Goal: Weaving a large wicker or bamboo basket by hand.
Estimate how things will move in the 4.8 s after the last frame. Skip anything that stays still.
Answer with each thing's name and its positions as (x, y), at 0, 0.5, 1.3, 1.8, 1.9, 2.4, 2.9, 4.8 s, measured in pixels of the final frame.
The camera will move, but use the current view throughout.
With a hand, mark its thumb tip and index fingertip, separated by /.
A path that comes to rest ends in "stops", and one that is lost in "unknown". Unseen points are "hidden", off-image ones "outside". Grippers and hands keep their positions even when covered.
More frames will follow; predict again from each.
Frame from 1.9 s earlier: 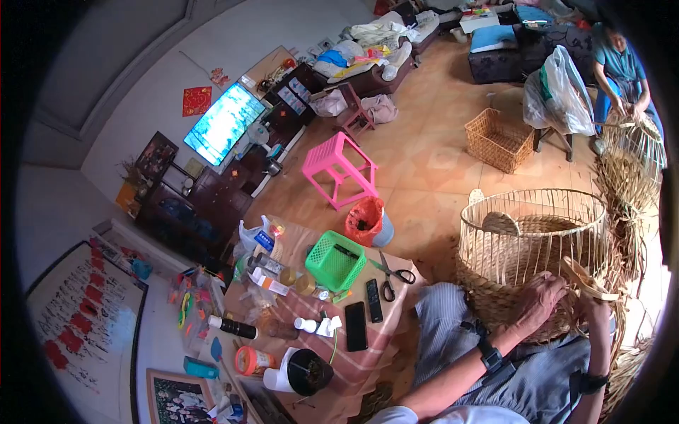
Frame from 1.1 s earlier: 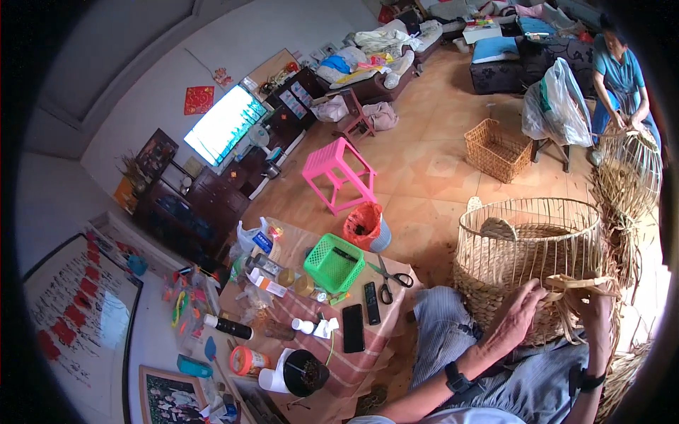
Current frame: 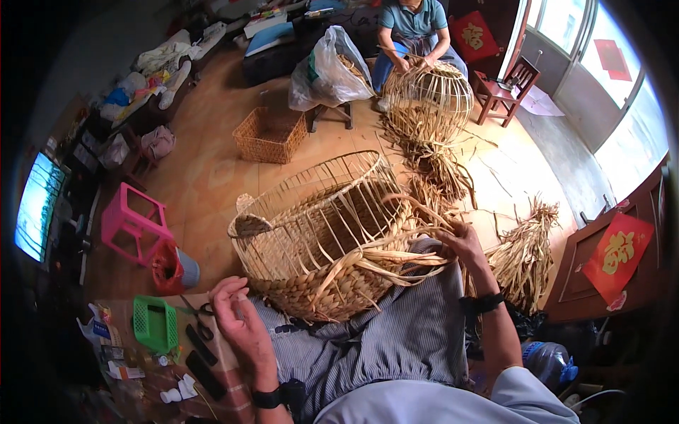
bunch of straw weaving strands: (401, 258) (400, 258) (371, 265) (377, 259) (378, 257) (359, 280) (365, 265) (385, 249)
left hand: (242, 294)/(236, 283) (355, 263)/(359, 239) (351, 259)/(348, 253) (367, 251)/(354, 257) (367, 249)/(355, 256) (345, 270)/(334, 280) (345, 255)/(335, 261) (343, 274)/(337, 259)
right hand: (444, 227)/(442, 229) (434, 248)/(443, 240) (383, 266)/(390, 260) (383, 251)/(390, 246) (380, 242)/(388, 239) (360, 257)/(375, 257) (366, 242)/(379, 246) (472, 236)/(454, 253)

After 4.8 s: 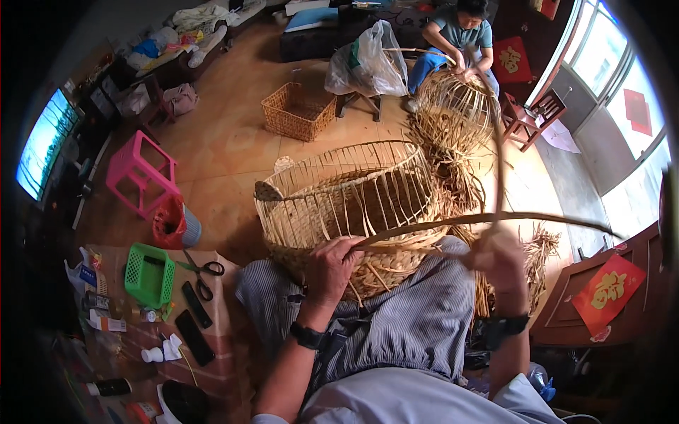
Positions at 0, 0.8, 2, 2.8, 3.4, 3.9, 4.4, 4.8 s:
bunch of straw weaving strands: (414, 233) (388, 181) (395, 205) (369, 204) (413, 225) (433, 246) (420, 255) (420, 255)
left hand: (364, 254)/(361, 238) (376, 258)/(351, 226) (371, 261)/(361, 241) (294, 270)/(294, 256) (255, 287)/(254, 276) (256, 286)/(254, 275) (255, 281)/(254, 270) (263, 276)/(264, 266)
right hand: (496, 232)/(478, 245) (357, 212)/(361, 210) (379, 227)/(375, 203) (366, 254)/(380, 243) (444, 221)/(434, 234) (498, 240)/(488, 243) (489, 278)/(504, 271) (435, 226)/(438, 221)

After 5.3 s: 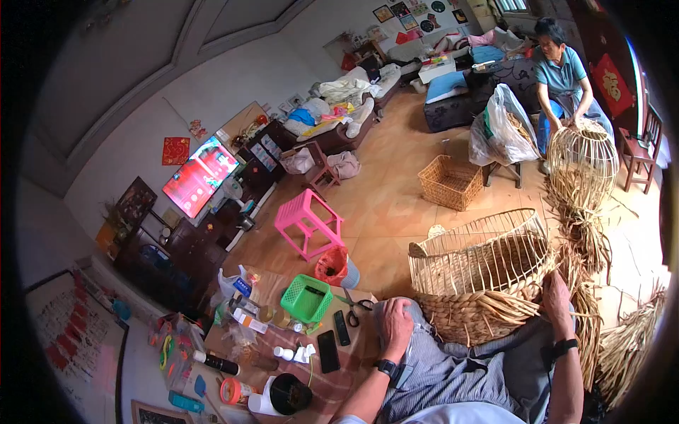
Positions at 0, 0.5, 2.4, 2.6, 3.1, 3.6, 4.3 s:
bunch of straw weaving strands: (511, 306) (511, 306) (501, 296) (491, 293) (492, 299) (516, 303) (504, 298)
left hand: (403, 312)/(406, 304) (402, 298)/(402, 298) (463, 298)/(465, 288) (477, 298)/(475, 292) (481, 296)/(478, 292) (481, 299)/(480, 295) (476, 296)/(473, 295)
right hand: (547, 278)/(548, 279) (531, 290)/(535, 292) (513, 296)/(518, 290) (502, 303)/(503, 295) (499, 290)/(497, 282) (457, 338)/(460, 314) (365, 394)/(346, 380)

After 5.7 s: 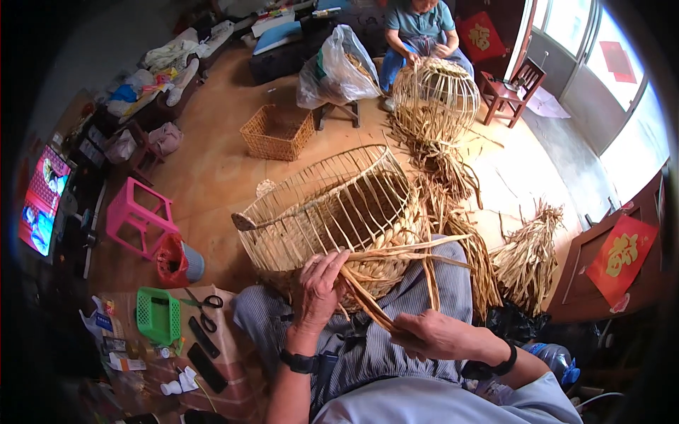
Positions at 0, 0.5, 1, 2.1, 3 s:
large half-woven wicker basket: (331, 225) (324, 226) (327, 224) (325, 234) (321, 238)
bunch of straw weaving strands: (371, 286) (406, 228) (367, 211) (356, 193) (366, 202)
left hand: (342, 279)/(347, 252) (341, 264)/(339, 254) (341, 262)/(336, 257) (351, 266)/(349, 245) (352, 264)/(353, 239)
right hand: (395, 342)/(405, 335) (488, 255)/(483, 263) (342, 242)/(343, 238) (348, 227)/(339, 211) (393, 210)/(398, 207)

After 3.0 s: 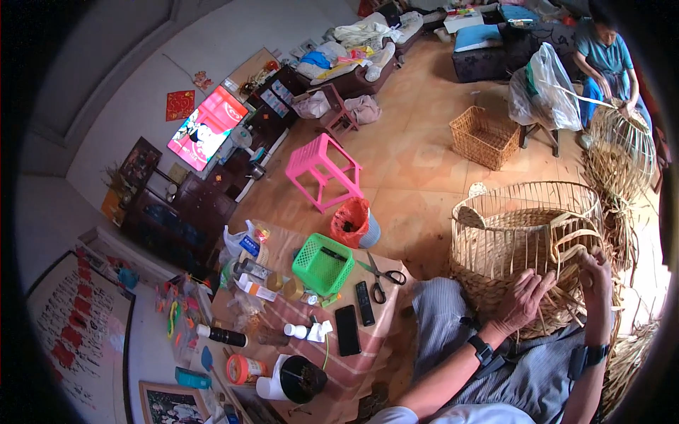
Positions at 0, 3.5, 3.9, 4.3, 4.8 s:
large half-woven wicker basket: (524, 257) (545, 253) (550, 256) (549, 245) (539, 248)
bunch of straw weaving strands: (569, 238) (572, 292) (558, 301) (580, 297) (570, 301)
right hand: (586, 255)/(590, 254) (594, 311)/(590, 307) (577, 326)/(565, 335) (638, 311)/(639, 298) (586, 334)/(590, 329)

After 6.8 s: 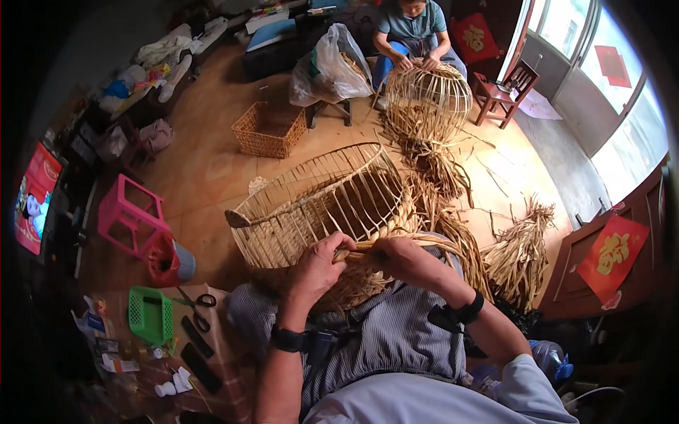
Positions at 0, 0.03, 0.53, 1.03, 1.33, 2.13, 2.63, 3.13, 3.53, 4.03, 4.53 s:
bunch of straw weaving strands: (363, 249) (362, 248) (362, 250) (365, 248) (363, 250) (364, 264) (375, 254) (380, 250) (365, 248) (379, 253) (412, 243)
left hand: (345, 264)/(348, 248) (344, 265)/(348, 247) (348, 265)/(354, 245) (354, 261)/(354, 246) (347, 255)/(351, 237) (350, 247)/(346, 241) (347, 244)/(341, 237) (352, 244)/(346, 236) (355, 244)/(348, 236) (351, 244)/(346, 236) (341, 240)/(341, 237)
right hand: (370, 261)/(372, 255) (369, 261)/(371, 254) (384, 247)/(384, 244) (386, 245)/(382, 234) (372, 243)/(386, 233) (372, 269)/(376, 260) (369, 275)/(371, 264) (373, 270)/(372, 260) (372, 256)/(371, 250) (363, 261)/(363, 265) (349, 265)/(357, 258)

